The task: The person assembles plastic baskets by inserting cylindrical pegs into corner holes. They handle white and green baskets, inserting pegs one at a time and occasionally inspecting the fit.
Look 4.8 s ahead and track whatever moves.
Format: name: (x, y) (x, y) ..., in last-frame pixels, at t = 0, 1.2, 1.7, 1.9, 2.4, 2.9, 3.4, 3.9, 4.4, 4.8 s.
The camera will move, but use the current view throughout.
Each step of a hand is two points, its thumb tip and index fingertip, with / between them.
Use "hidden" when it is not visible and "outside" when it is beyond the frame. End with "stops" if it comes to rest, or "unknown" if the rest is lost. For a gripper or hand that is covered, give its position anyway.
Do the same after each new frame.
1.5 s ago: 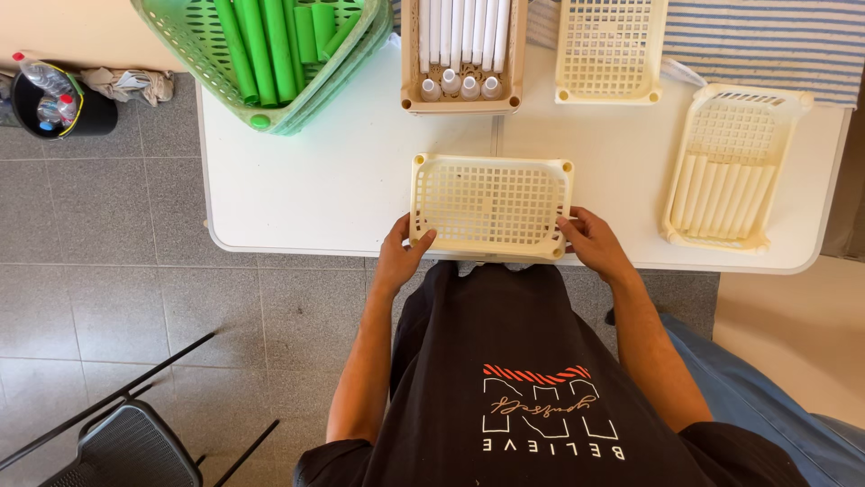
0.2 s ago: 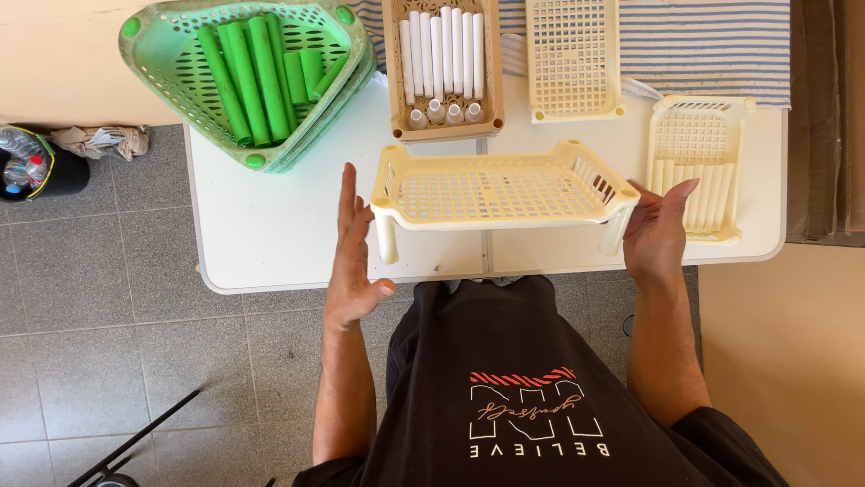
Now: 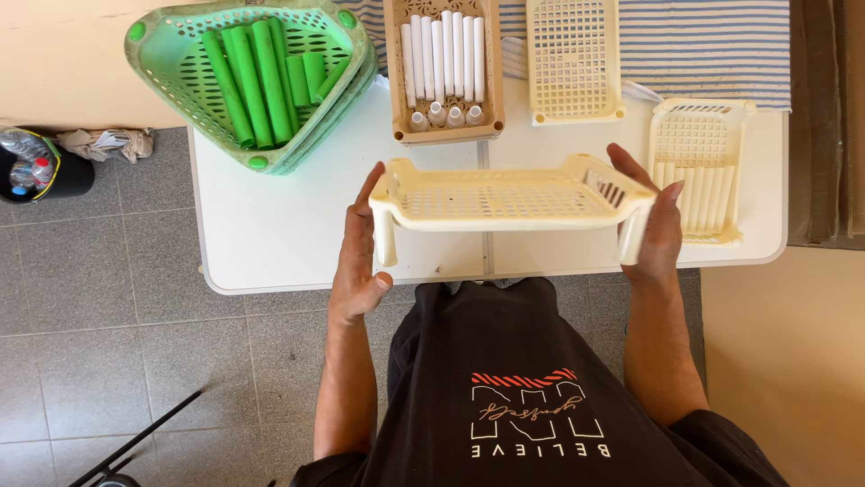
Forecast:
cream perforated plastic tray: (507, 196) (483, 212) (483, 210) (489, 209) (491, 206) stops
short cream plastic peg: (385, 238) (415, 177) (420, 178) (420, 178) (436, 177) (455, 176) (478, 175) (584, 205) (619, 176) (646, 154)
short cream plastic peg: (631, 237) (550, 166) (553, 158) stops
left hand: (387, 279)/(376, 187) (426, 227)/(418, 207) (429, 206)/(406, 191) (436, 200)/(409, 176) (439, 197)/(419, 179) (442, 197)/(417, 179) (449, 187)/(435, 172) (584, 214)/(587, 192) (577, 221)/(572, 197) (567, 218)/(562, 199)
right hand: (678, 193)/(619, 163) (545, 217)/(547, 214) (514, 199)/(534, 191) (424, 194)/(433, 172) (412, 178)/(429, 176) (424, 172)/(426, 168) (486, 189)/(485, 174) (570, 219)/(573, 201) (679, 142)/(691, 137) (665, 138)/(676, 136)

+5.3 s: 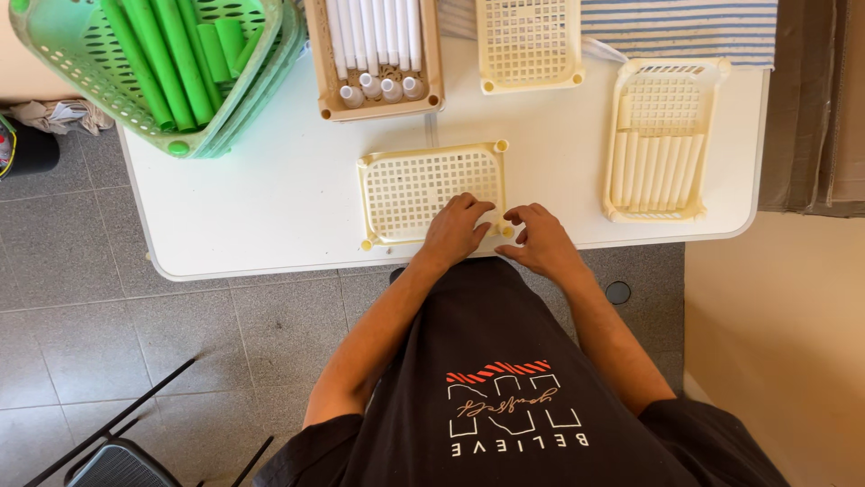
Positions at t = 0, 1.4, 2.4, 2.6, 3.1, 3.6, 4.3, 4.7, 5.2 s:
cream perforated plastic tray: (432, 193) (424, 180) (424, 180) (424, 180) (424, 180) (419, 191) (417, 189) (413, 180) (413, 180)
short cream plastic peg: (507, 231) (527, 205) (629, 99) (624, 101) (627, 112) stops
short cream plastic peg: (500, 146) (500, 146) (500, 146) (500, 146) (500, 146) (483, 141) (475, 142) (527, 140) (588, 142)
left hand: (487, 227)/(492, 206) (513, 222)/(516, 197) (630, 111)/(634, 93) (627, 111)/(629, 95) (504, 167)/(505, 156) (480, 153)/(482, 133) (485, 145)/(481, 128) (518, 156)/(512, 129) (589, 143)/(595, 121)
right hand: (501, 252)/(509, 219) (530, 223)/(535, 204) (640, 105)/(648, 103) (635, 107)/(640, 108) (540, 149)/(547, 119) (475, 143)/(496, 148) (488, 141)/(487, 135) (544, 148)/(540, 132) (586, 167)/(589, 148)

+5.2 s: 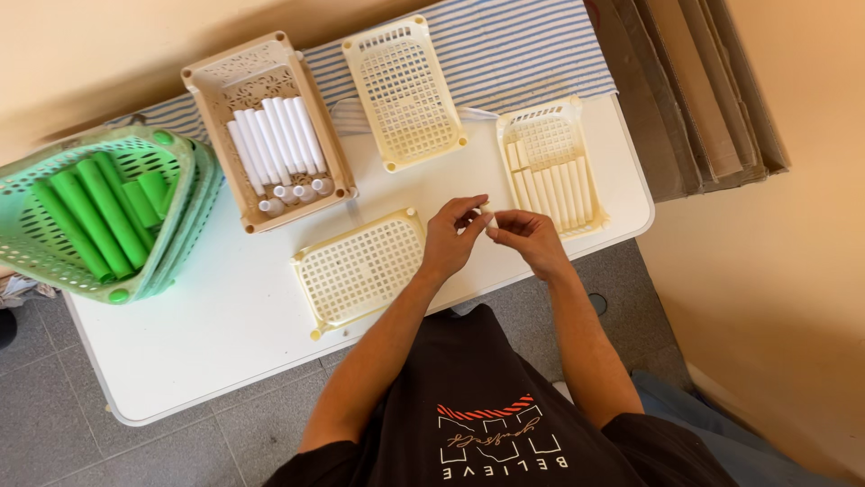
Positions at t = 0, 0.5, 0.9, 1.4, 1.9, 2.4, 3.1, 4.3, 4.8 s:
cream perforated plastic tray: (366, 271) (366, 271) (366, 271) (366, 271) (363, 294) (358, 281) (368, 292) (380, 264) (380, 264)
short cream plastic peg: (488, 215) (531, 165) (517, 163) (541, 156) stops
short cream plastic peg: (318, 333) (318, 333) (318, 333) (318, 333) (310, 368) (305, 369) (276, 381) (568, 158) (567, 144)
left hand: (488, 218)/(486, 198) (523, 165)/(525, 156) (506, 167)/(508, 153) (259, 332)/(259, 313) (314, 388)/(298, 367) (310, 371)/(299, 358) (310, 372)/(296, 360) (548, 161)/(552, 158) (549, 159)/(553, 157)
right hand: (495, 234)/(492, 217) (531, 165)/(538, 160) (521, 169)/(528, 165) (419, 236)/(416, 218) (309, 391)/(298, 364) (304, 379)/(304, 367) (293, 382)/(284, 372) (567, 164)/(572, 154) (558, 158)/(563, 152)

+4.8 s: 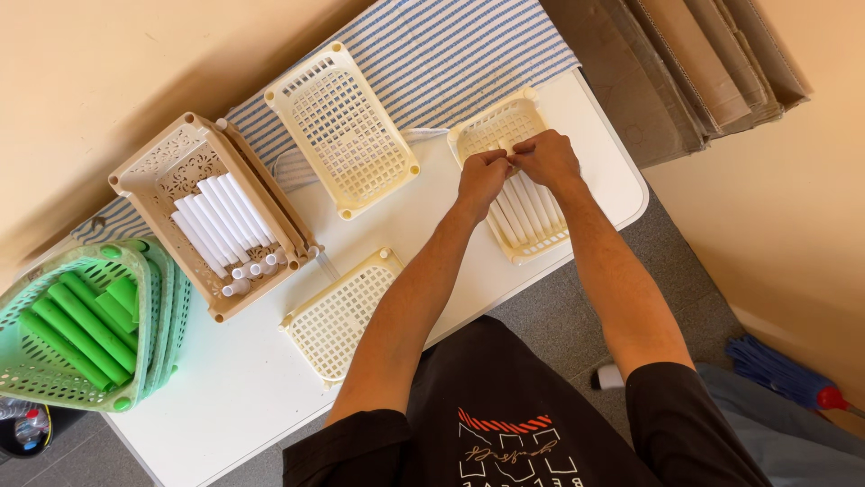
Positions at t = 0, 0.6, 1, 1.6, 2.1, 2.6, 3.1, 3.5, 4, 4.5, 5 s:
cream perforated plastic tray: (347, 319) (347, 319) (347, 341) (341, 349) (324, 360) (312, 370) (338, 364) (339, 363) (315, 320) (311, 230) (319, 163)
left hand: (503, 164)/(510, 157) (394, 240)/(405, 219) (288, 390)/(287, 372) (295, 404)/(292, 389) (235, 437)/(253, 406) (232, 451)/(233, 430) (251, 440)/(237, 429) (257, 437)/(242, 427) (274, 411)/(212, 381) (343, 317)/(288, 287) (329, 235)/(307, 212)
right hand: (512, 161)/(518, 151) (468, 199)/(474, 183) (383, 313)/(393, 288) (381, 314)/(400, 300) (426, 296)/(410, 303) (409, 312)/(406, 305) (411, 326)/(408, 305) (413, 329)/(410, 310) (422, 326)/(424, 316) (398, 308)/(396, 300) (418, 201)/(419, 187)

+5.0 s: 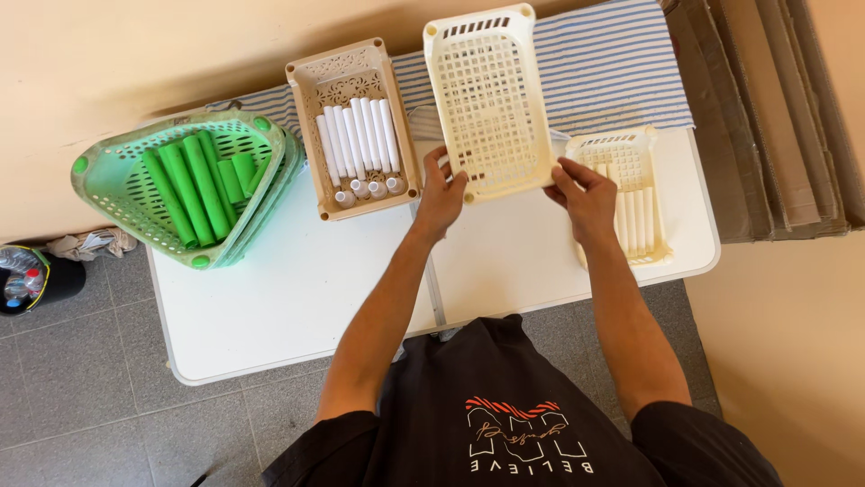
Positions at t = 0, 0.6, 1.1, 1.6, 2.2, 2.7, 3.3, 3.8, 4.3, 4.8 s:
cream basket holding long cream tubes: (620, 199) (620, 199) (620, 199) (620, 199) (614, 202) (612, 161) (468, 102) stops
left hand: (465, 170)/(450, 145) (463, 158)/(456, 138) (460, 160)/(446, 142) (527, 208)/(526, 187) (581, 244)/(572, 234) (570, 214)/(564, 197) (438, 159)/(436, 144) (444, 162)/(433, 143) (449, 162)/(420, 147) (415, 295)/(414, 288)
right hand: (558, 170)/(557, 161) (540, 147)/(539, 143) (539, 149)/(538, 146) (641, 179)/(638, 172) (664, 234)/(665, 232) (665, 203)/(665, 197) (529, 129)/(528, 127) (523, 134)/(522, 132) (529, 129)/(530, 128) (476, 307)/(464, 298)

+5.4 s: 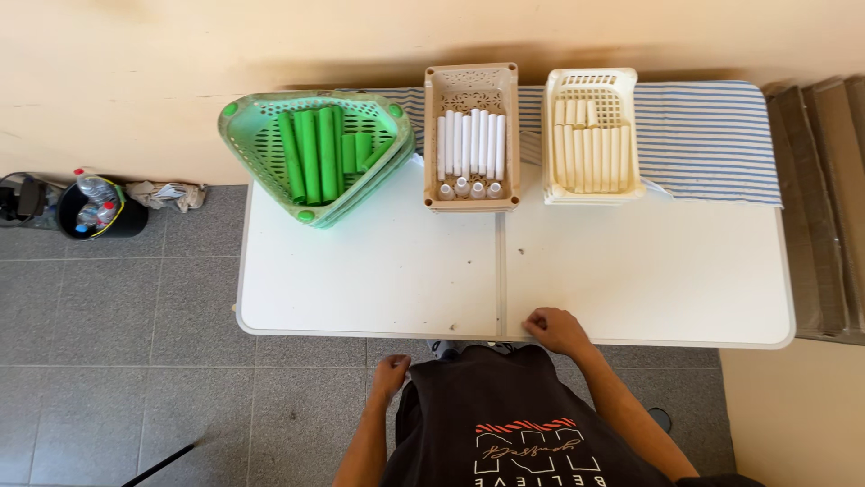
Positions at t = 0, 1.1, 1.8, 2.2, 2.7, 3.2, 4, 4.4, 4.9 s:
left hand: (415, 354)/(411, 355) (445, 303)/(442, 316) (443, 303)/(441, 318) (443, 303)/(440, 318) (442, 304)/(440, 319) (438, 306)/(436, 317) (296, 230)/(299, 231) (286, 209)/(277, 208) (295, 207)/(288, 206)
right hand: (525, 323)/(531, 323) (496, 312)/(507, 324) (495, 313)/(506, 325) unknown

